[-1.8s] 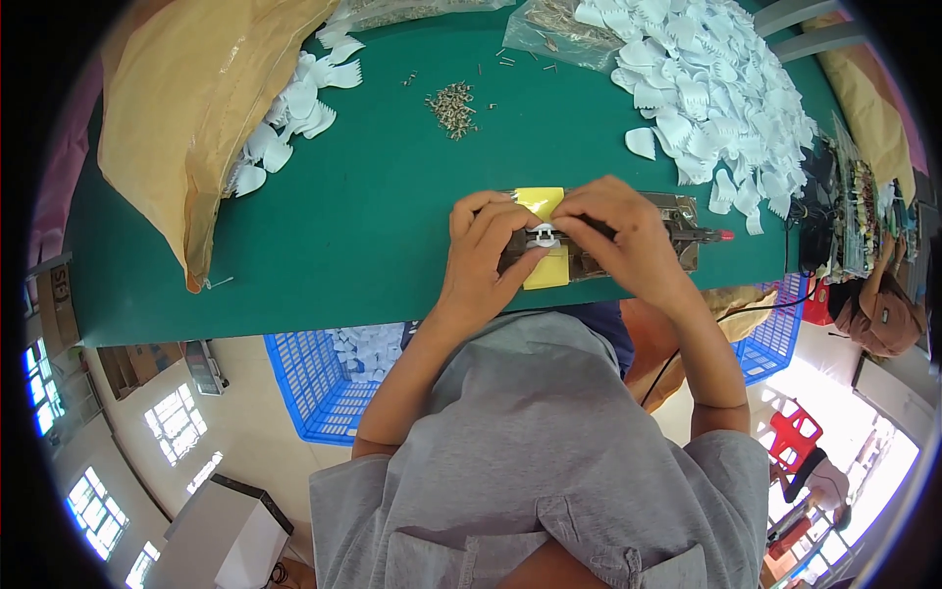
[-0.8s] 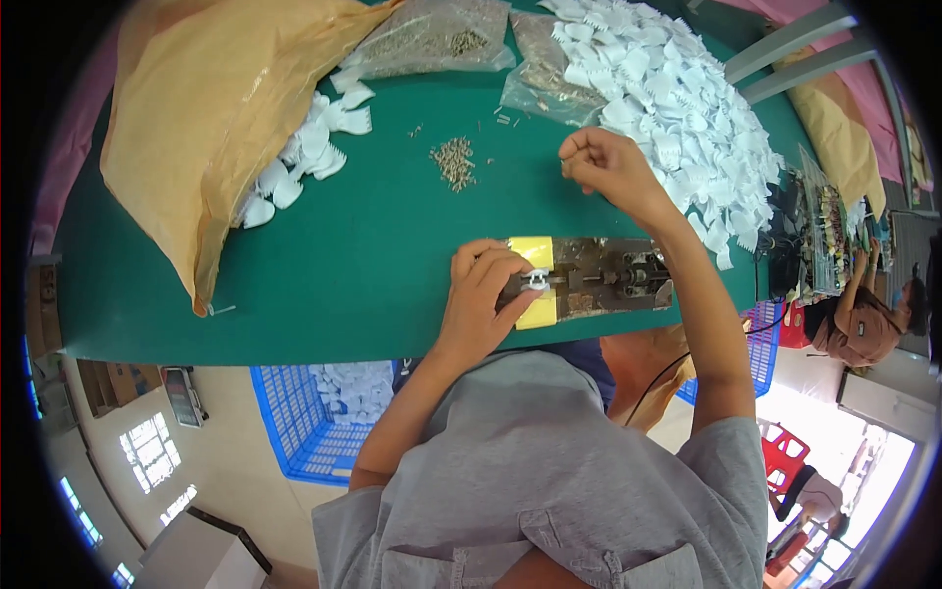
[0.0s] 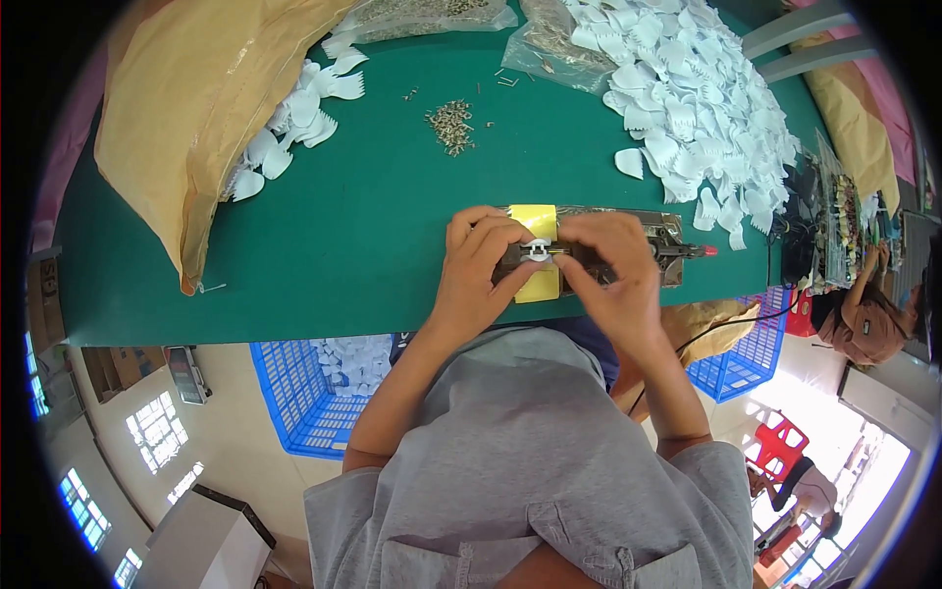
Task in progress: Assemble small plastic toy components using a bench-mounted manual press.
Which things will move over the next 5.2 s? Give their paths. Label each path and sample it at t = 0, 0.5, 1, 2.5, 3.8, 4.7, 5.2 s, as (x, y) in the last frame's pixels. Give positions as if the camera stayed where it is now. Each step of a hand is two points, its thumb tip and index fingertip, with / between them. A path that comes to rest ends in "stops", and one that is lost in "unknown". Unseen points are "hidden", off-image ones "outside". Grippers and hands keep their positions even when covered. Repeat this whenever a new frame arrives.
small metal spring: hidden (488, 124) (541, 207) (536, 255) hidden (560, 211) (547, 231)
right hand: (570, 249)/(574, 232) (498, 129)/(493, 116) (546, 207)/(547, 206) (549, 261)/(555, 247) (568, 222)/(571, 210) (572, 212)/(564, 205) (555, 230)/(547, 225)

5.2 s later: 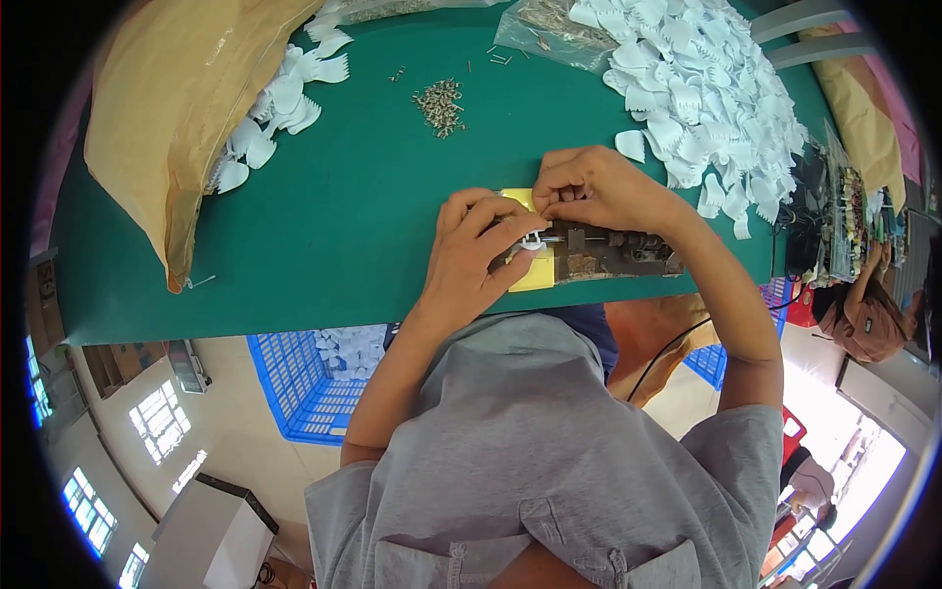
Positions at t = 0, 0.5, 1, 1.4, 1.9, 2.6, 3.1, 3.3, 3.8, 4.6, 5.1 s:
small metal spring: (542, 215) (566, 199) (548, 230) (545, 227) (541, 224) hidden hidden hidden hidden (530, 233) (531, 235)
left hand: (524, 253)/(536, 225) (528, 257)/(552, 230) (521, 255)/(531, 226) (522, 254)/(526, 224) (520, 253)/(519, 225) (525, 258)/(506, 216) (520, 255)/(507, 225) (515, 252)/(503, 223) (518, 248)/(512, 221) stops
right hand: (550, 214)/(541, 209) (573, 200)/(571, 197) (565, 232)/(564, 227) (559, 224)/(560, 216) (560, 226)/(557, 217) (537, 238)/(542, 227) (540, 246)/(533, 227) (522, 228)/(520, 211) (565, 226)/(563, 221) (546, 238)/(546, 228) (545, 240)/(551, 234)

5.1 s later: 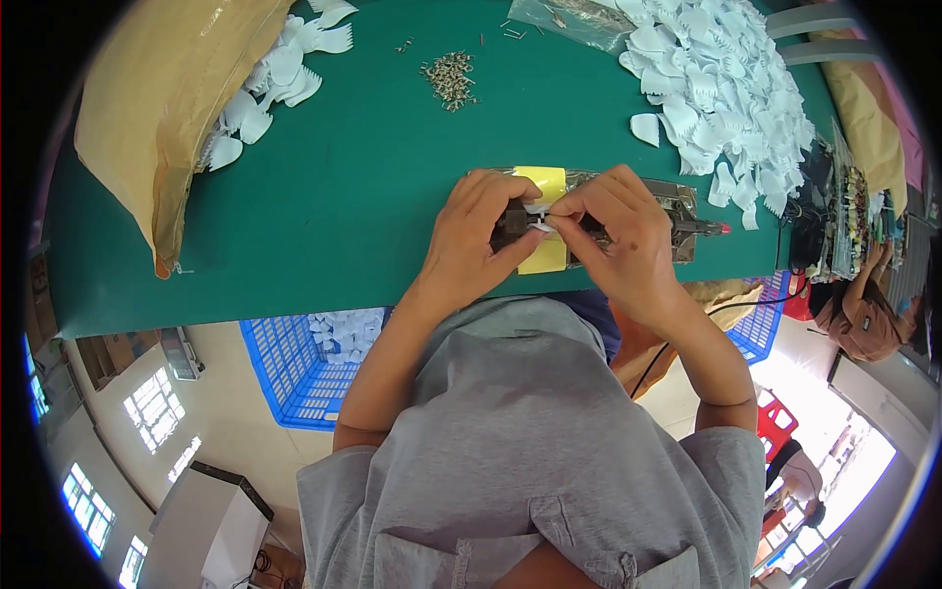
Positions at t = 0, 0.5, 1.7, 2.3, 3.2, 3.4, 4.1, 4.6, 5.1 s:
red-tipped press lever: (714, 228) (714, 228) (735, 233) (717, 230) stops
white plastic clip half: (645, 128) (645, 128) (645, 128) (645, 128) (643, 126) (628, 135) (544, 209) stops
white plastic clip half: hidden hidden hidden hidden (403, 199) (530, 268) (544, 229) (543, 226) (537, 232)
left hand: (536, 234)/(531, 195) (550, 236)/(543, 211) (545, 224)/(537, 204) (303, 150)/(290, 119) (393, 197)/(391, 186) (524, 269)/(540, 251) (536, 231)/(528, 165) (541, 234)/(527, 160) (529, 238)/(533, 201)
right hand: (560, 221)/(567, 215) (603, 193)/(608, 173) (794, 197)/(767, 215) (763, 191)/(746, 187) (633, 139)/(629, 115) (639, 137)/(623, 108) (556, 210)/(545, 192) (554, 214)/(553, 204) (570, 253)/(563, 228)

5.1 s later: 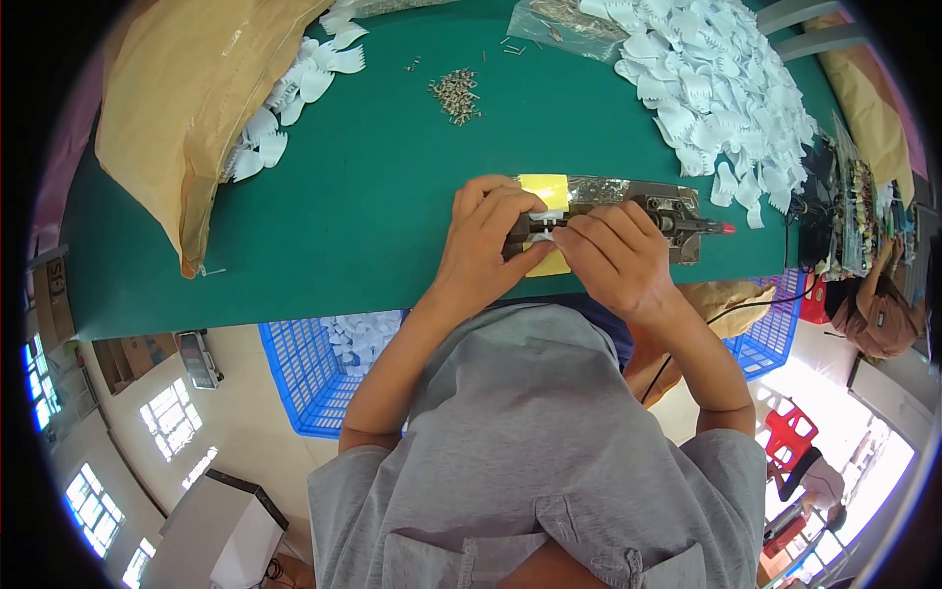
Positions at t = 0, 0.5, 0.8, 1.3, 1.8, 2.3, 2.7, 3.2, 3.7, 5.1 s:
small metal pin: hidden hidden hidden hidden (523, 58) (518, 81) (537, 135) (514, 174) hidden hidden
right hand: (573, 255)/(564, 230) (573, 231)/(572, 213) (564, 219)/(561, 211) (609, 113)/(608, 109) (531, 58)/(531, 54) (530, 88)/(536, 85) (550, 134)/(548, 126) (523, 171)/(525, 159) (534, 115)/(536, 105) (588, 128)/(584, 112)

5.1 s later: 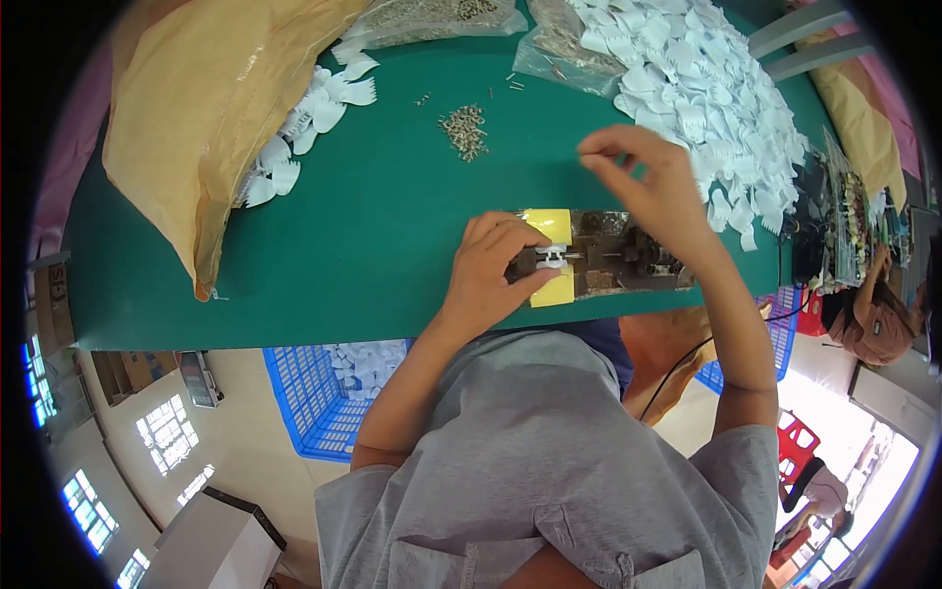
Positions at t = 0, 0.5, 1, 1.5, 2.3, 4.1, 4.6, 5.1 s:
small metal spring: hidden (491, 151) (563, 197) (552, 251) (553, 253) hidden hidden hidden
left hand: (548, 270)/(540, 244) (555, 272)/(545, 246) (552, 272)/(542, 244) (554, 271)/(542, 245) (558, 273)/(542, 247) (553, 263)/(542, 251) (548, 262)/(538, 247) (330, 229)/(315, 198)
right hand: (591, 164)/(587, 149) (497, 154)/(502, 143) (574, 199)/(566, 189) (566, 262)/(569, 249) (565, 254)/(569, 248) (724, 240)/(718, 235) (754, 207)/(732, 209) (731, 219)/(716, 220)

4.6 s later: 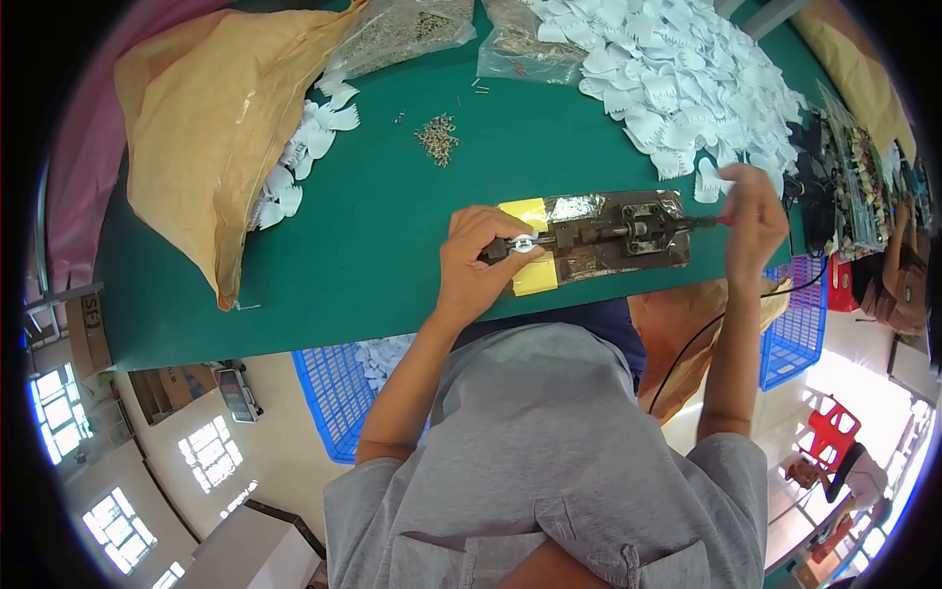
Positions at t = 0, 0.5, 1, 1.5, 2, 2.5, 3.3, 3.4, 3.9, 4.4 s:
white plastic clip half: hidden hidden (341, 87) (531, 273) (538, 262) (533, 260) (533, 249) stops
white plastic clip half: hidden hidden hidden hidden (594, 57) (531, 155) (530, 232) (531, 231) (523, 234) (536, 236)
left hand: (536, 253)/(523, 238) (334, 239)/(320, 213) (342, 112)/(350, 94) (515, 284)/(530, 271) (524, 272)/(538, 257) (523, 268)/(531, 254) (523, 261)/(502, 196) (523, 261)/(503, 196) (525, 261)/(510, 199) (529, 262)/(516, 205)
right hand: (741, 171)/(720, 177) (731, 193)/(716, 196) (724, 188)/(723, 188) (596, 72)/(603, 59) (599, 61)/(588, 47) (534, 155)/(528, 131) (546, 238)/(539, 229) (547, 232)/(542, 228) (536, 231)/(537, 229) (501, 90)/(503, 86)

